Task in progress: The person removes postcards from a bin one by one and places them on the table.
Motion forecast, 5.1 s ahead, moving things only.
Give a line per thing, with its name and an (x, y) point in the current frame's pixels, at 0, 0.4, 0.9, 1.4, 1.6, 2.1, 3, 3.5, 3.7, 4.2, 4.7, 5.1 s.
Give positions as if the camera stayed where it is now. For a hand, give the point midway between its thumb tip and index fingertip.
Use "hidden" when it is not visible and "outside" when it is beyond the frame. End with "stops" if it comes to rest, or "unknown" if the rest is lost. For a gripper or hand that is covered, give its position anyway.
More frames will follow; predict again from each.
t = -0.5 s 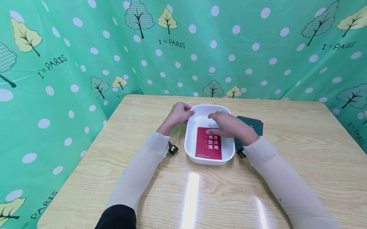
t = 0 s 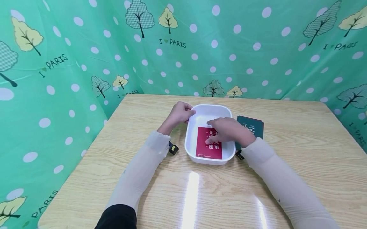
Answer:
red postcard with white characters: (209, 142) (210, 143) (210, 141) (209, 139) (209, 138) (209, 129) (222, 108) (235, 99) (241, 96) (255, 100) (255, 114) (251, 124)
right hand: (205, 134) (206, 138) (206, 137) (205, 129) (205, 125) (208, 116) (228, 93) (246, 84) (253, 81) (265, 87) (260, 98) (253, 107)

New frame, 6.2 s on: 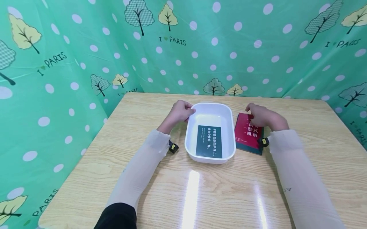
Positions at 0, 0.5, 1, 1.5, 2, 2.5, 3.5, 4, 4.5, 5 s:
dark green postcard with lines of small white text: (209, 141) (209, 141) (209, 141) (209, 141) (209, 141) (209, 141) (209, 141) (210, 140) (209, 137) (209, 132)
right hand: (247, 117) (246, 118) (246, 120) (245, 117) (234, 106) (215, 113) (205, 137) (206, 137) (205, 130) (208, 115)

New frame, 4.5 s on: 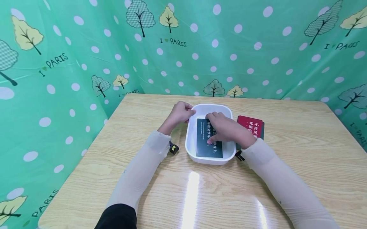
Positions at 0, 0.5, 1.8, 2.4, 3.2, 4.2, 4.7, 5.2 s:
dark green postcard with lines of small white text: (209, 138) (209, 133) (228, 101) (254, 95) (256, 114) (250, 129) (249, 131) (249, 132)
right hand: (205, 131) (208, 116) (239, 86) (268, 77) (262, 95) (249, 115) (246, 118) (245, 120)

